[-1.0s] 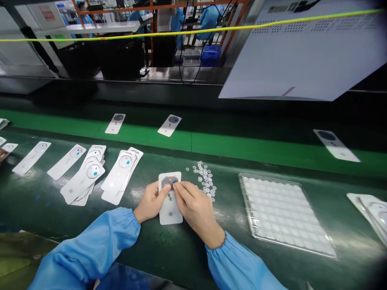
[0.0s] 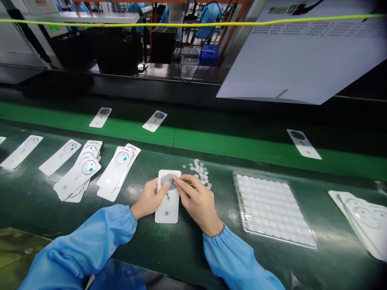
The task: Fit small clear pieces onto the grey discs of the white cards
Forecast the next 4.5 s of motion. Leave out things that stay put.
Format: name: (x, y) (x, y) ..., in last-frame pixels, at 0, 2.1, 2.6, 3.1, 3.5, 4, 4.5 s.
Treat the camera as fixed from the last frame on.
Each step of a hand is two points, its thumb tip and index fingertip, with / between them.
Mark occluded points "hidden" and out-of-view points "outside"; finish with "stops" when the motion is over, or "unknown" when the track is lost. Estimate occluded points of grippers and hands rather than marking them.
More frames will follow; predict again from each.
white card with grey disc: (155, 121) (155, 121) (130, 141) (109, 158) (110, 162) stops
left hand: (172, 183)/(173, 187) (147, 139)/(143, 127) unknown

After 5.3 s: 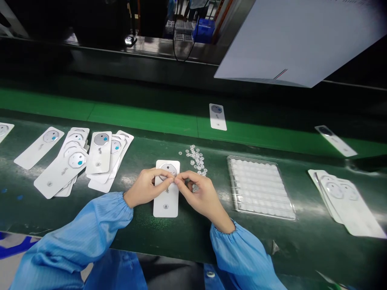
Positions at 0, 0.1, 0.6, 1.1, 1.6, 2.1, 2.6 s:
left hand: (172, 180)/(174, 180) (171, 181)/(174, 180) (176, 184)/(177, 184) (176, 185)/(175, 177) (174, 183)/(171, 171) (174, 185)/(156, 150) (173, 187)/(154, 151)
right hand: (176, 180)/(174, 184) (175, 180)/(175, 184) (179, 183)/(175, 182) (179, 181)/(176, 186) (177, 177)/(176, 183) (175, 176)/(175, 182) (172, 177)/(174, 175)

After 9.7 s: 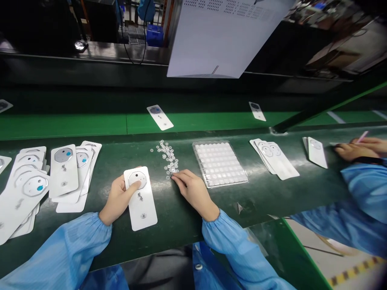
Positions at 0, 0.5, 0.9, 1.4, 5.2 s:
small clear piece: (172, 176) (152, 186) (151, 188) (147, 183) hidden
left hand: (144, 180)/(140, 170) (154, 193)/(153, 182) (151, 190)/(153, 186) (151, 191)/(133, 161) unknown
right hand: (174, 176)/(171, 178) (152, 184)/(156, 192) (149, 187)/(151, 192) (147, 183)/(149, 188) unknown

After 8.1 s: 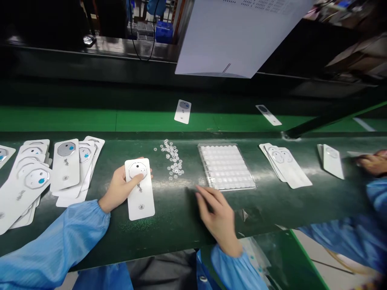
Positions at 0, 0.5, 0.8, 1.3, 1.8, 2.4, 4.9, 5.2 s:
white card with grey disc: (140, 188) (136, 189) (130, 194) (139, 190) (135, 194) (136, 195) (53, 98) (53, 98)
white card with grey disc: (183, 111) (183, 111) (183, 111) (183, 111) (183, 111) (183, 111) hidden (133, 116)
left hand: (148, 174)/(144, 161) (145, 175)/(125, 151) (144, 176)/(139, 155) (153, 185)/(153, 175) (154, 188)/(157, 184) (156, 192)/(159, 184) unknown
right hand: (204, 198)/(198, 189) (182, 250)/(177, 230) unknown

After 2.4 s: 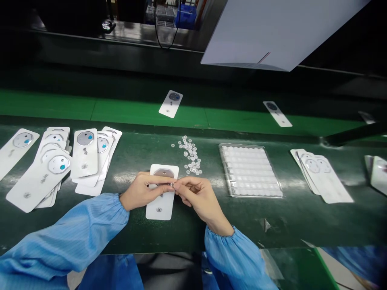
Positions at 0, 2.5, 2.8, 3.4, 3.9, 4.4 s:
white card with grey disc: (161, 193) (80, 80) stops
white card with grey disc: (171, 103) hidden (160, 105) (154, 185) (154, 186) (157, 195)
right hand: (173, 185)/(174, 190) (190, 169)/(173, 173) (191, 170)/(177, 165) (161, 195)/(163, 207) (162, 195)/(162, 204) (169, 178)/(163, 177)

